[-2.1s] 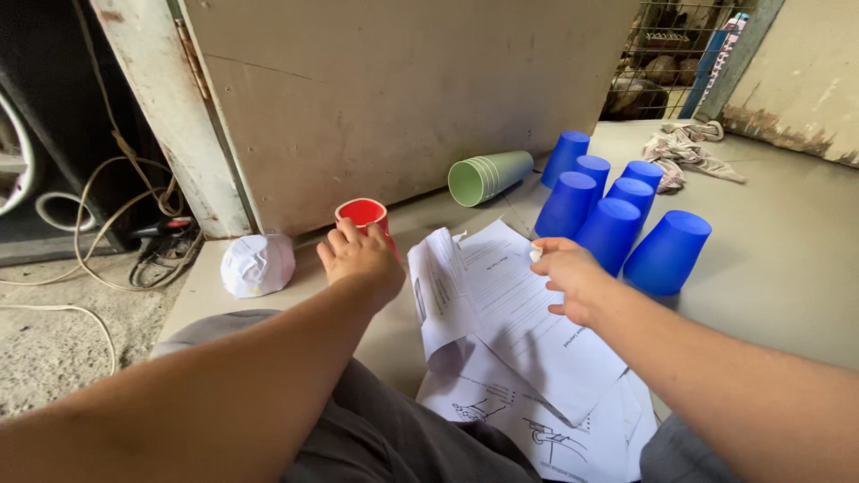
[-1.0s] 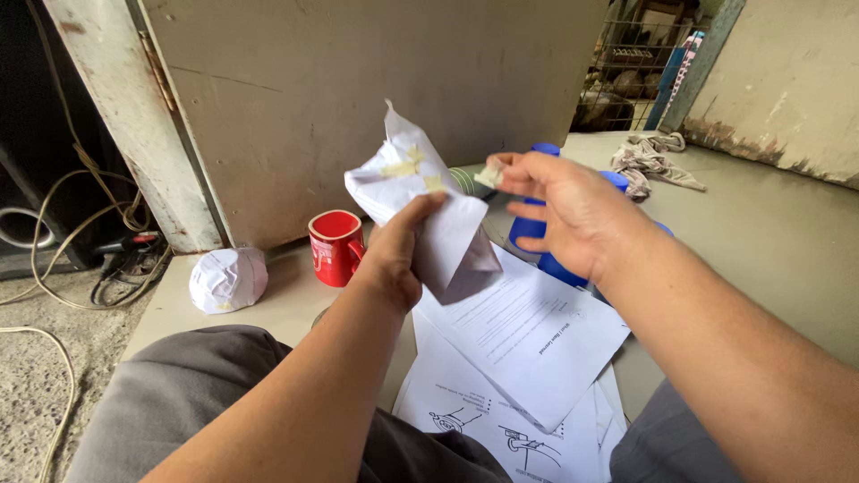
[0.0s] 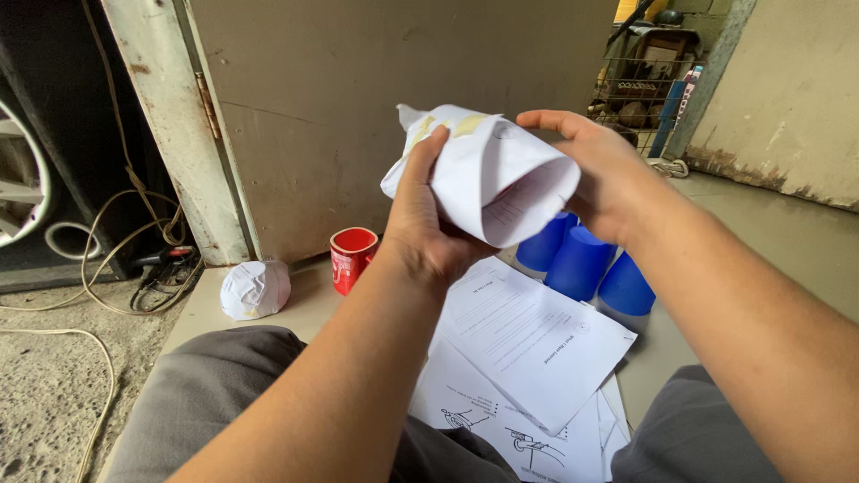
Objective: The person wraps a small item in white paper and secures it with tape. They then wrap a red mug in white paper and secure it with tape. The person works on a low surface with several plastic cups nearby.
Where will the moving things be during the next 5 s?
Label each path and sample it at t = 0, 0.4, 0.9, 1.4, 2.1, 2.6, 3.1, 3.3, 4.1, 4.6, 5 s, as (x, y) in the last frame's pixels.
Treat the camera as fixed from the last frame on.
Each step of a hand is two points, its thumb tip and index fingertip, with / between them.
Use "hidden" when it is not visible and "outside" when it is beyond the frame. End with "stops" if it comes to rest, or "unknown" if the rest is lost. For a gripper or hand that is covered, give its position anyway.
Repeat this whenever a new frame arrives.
mug wrapped in white paper: (483, 172) (485, 230) (454, 268) (481, 244) (511, 280) (484, 266) (469, 253) (470, 251) (466, 228) (501, 244) (499, 249)
left hand: (441, 128)/(471, 145) (441, 208)/(482, 216) (469, 258)/(476, 264) (485, 331)/(444, 242) (516, 273)/(484, 249) (486, 234)/(507, 241) (462, 218)/(498, 220) (463, 217)/(496, 217) (441, 188)/(508, 176) (481, 221)/(515, 232) (475, 225)/(518, 223)
right hand: (526, 139)/(515, 122) (505, 266)/(491, 193) (527, 300)/(496, 242) (516, 232)/(499, 228) (535, 269)/(513, 271) (535, 206)/(527, 200) (523, 184)/(509, 200) (521, 179)/(511, 187) (542, 125)/(501, 165) (534, 183)/(510, 191) (529, 187)/(494, 182)

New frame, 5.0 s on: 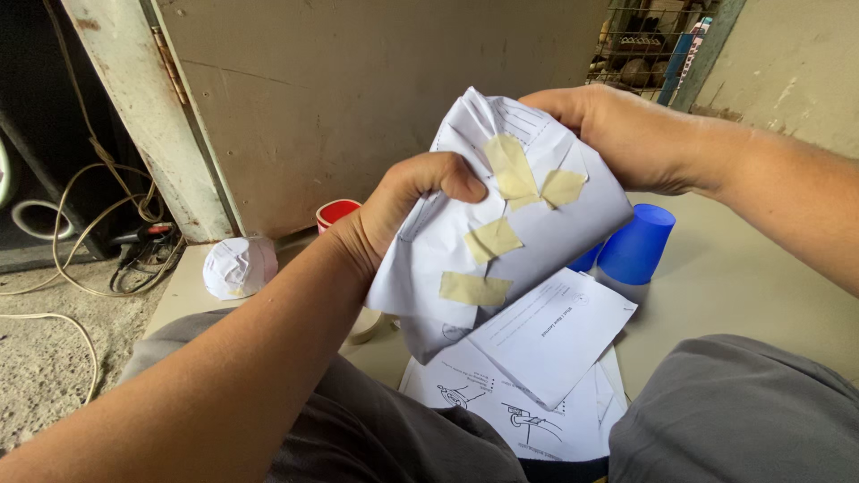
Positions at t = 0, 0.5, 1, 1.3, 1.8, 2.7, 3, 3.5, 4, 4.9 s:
mug wrapped in white paper: (497, 217) (490, 220) (460, 254) (488, 202) (478, 249) (491, 235) (472, 258) (483, 277) (477, 282) (485, 289)
left hand: (469, 190)/(518, 187) (465, 197)/(498, 207) (449, 182)/(500, 200) (416, 199)/(469, 226) (432, 246)/(469, 258) (429, 242)/(452, 254) (429, 266)/(440, 276) (447, 297)/(435, 299) (455, 252)/(460, 238) (469, 267)/(483, 253)
right hand: (531, 146)/(492, 141) (536, 179)/(516, 202) (526, 155)/(499, 183) (503, 226)/(471, 222) (480, 254)/(461, 255) (491, 254)/(476, 252) (486, 256)/(463, 263) (502, 266)/(483, 266) (512, 271)/(500, 257) (498, 283)/(501, 261)

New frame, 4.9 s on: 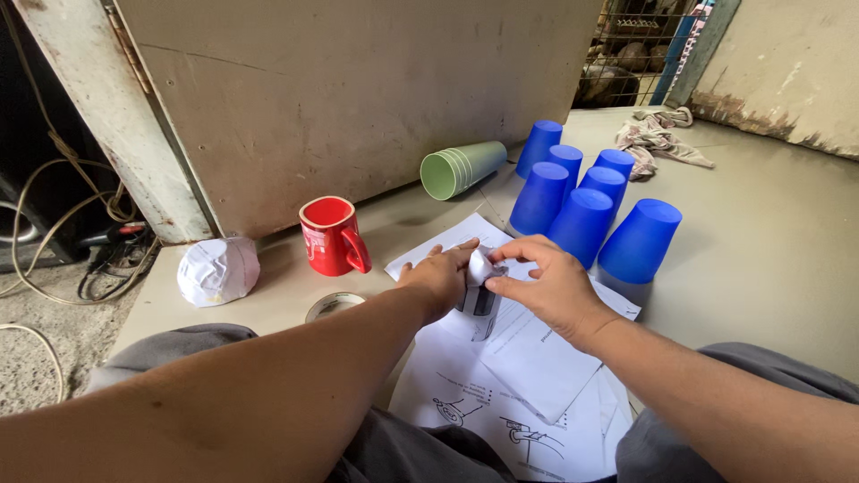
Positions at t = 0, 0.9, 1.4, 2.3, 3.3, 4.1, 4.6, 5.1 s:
mug wrapped in white paper: (479, 288) (444, 307) (458, 324) (450, 325) (460, 340) (438, 299) (424, 288) (438, 300)
left hand: (462, 265)/(477, 249) (461, 263)/(455, 262) (467, 268)/(454, 265) (488, 313)/(460, 259) (488, 295)/(495, 270) (470, 278)/(456, 238) (470, 273)/(439, 234) (433, 250)/(413, 277)
right hand: (494, 284)/(496, 258) (478, 256)/(479, 262) (481, 250)/(491, 259) (476, 271)/(474, 258) (477, 278)/(449, 280) (533, 256)/(523, 258) (491, 258)/(482, 257) (466, 266)/(464, 259)

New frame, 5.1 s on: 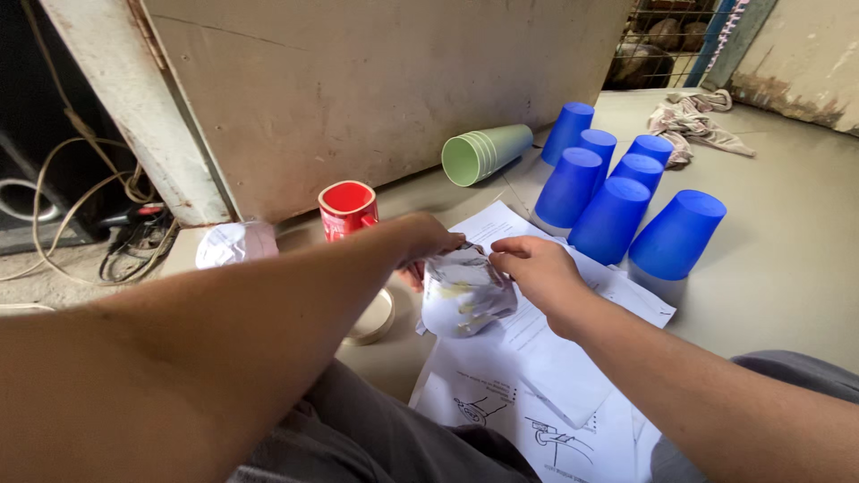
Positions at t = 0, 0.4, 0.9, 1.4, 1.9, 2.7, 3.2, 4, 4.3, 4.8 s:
roll of masking tape: (368, 315) (368, 315) (368, 315) (368, 315) (368, 315) (368, 315) (368, 315) (429, 75) outside (457, 67)
left hand: (458, 238)/(437, 266) (473, 226)/(474, 239) (431, 224)/(431, 232) (435, 245)/(434, 246) (433, 249)/(436, 238) (470, 249)/(454, 230) (472, 259)/(476, 243) (430, 110)/(440, 109) (463, 80)/(474, 53) (467, 81)/(469, 88)
right hand: (496, 257)/(493, 250) (480, 256)/(489, 261) (476, 244)/(480, 258) (479, 245)/(483, 258) (476, 247)/(468, 241) (480, 245)/(470, 233) (475, 249)/(467, 235) (522, 93)/(509, 79) (496, 28)/(497, 23) (497, 31)/(497, 46)

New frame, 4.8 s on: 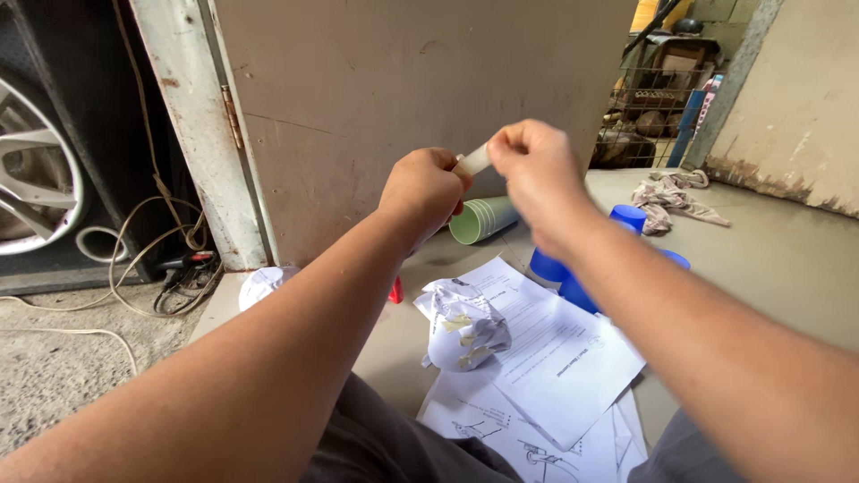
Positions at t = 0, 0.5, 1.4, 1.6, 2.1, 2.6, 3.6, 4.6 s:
mug wrapped in white paper: (463, 326) (463, 326) (471, 336) (471, 337) (467, 337) (465, 336) (470, 336) (485, 313)
roll of masking tape: (456, 178) (442, 220) (429, 256) (430, 261) (429, 261) (424, 260) (421, 261) (416, 261)
left hand: (467, 175)/(469, 179) (500, 154)/(493, 167) (483, 312)/(458, 279) (485, 321)/(457, 287) (484, 318)/(459, 283) (484, 319)/(459, 283) (485, 315)/(458, 272) (451, 267)/(456, 267)
right hand: (486, 146)/(487, 154) (498, 144)/(516, 144) (495, 287)/(528, 258) (486, 288)/(521, 262) (476, 299)/(512, 244) (487, 290)/(490, 286) (472, 289)/(468, 300) (512, 254)/(505, 247)

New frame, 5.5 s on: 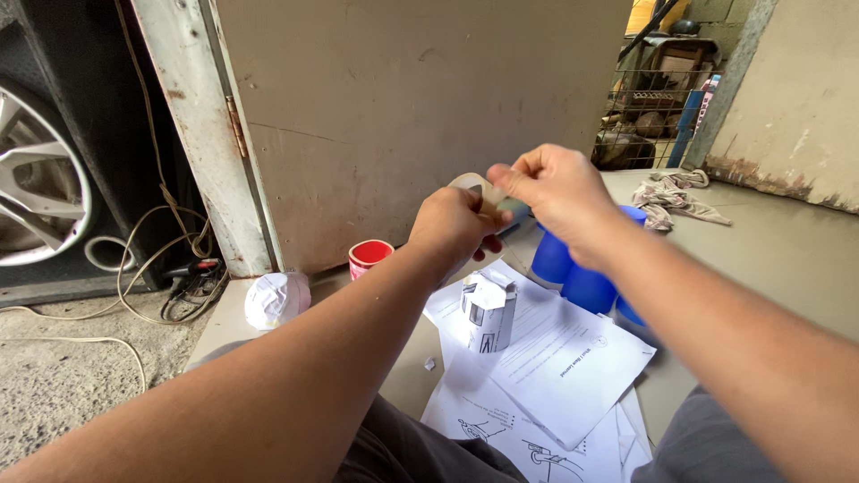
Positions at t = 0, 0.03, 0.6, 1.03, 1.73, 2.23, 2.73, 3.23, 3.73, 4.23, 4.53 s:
mug wrapped in white paper: (489, 313) (489, 313) (489, 313) (489, 313) (487, 335) (480, 343) (486, 338) (482, 344) (484, 344) (487, 351) (481, 336)
roll of masking tape: (474, 196) (475, 196) (425, 195) (442, 241) (457, 270) (486, 296) (487, 295) (485, 298) (487, 296) (486, 299) (471, 280)
left hand: (511, 217)/(501, 231) (513, 215)/(504, 226) (483, 206)/(466, 224) (473, 281)/(462, 244) (492, 324)/(476, 289) (507, 313)/(486, 293) (500, 307)/(484, 290) (503, 311)/(480, 296) (507, 303)/(483, 289) (505, 307)/(483, 295) (491, 280)/(469, 269)
right hand: (498, 179)/(512, 181) (492, 178)/(509, 177) (570, 234)/(570, 233) (579, 274)/(586, 263) (509, 312)/(576, 267) (516, 315)/(575, 298) (529, 326)/(575, 321) (516, 317)/(532, 318) (513, 315)/(513, 322) (517, 328)/(513, 339) (535, 338)/(531, 321)

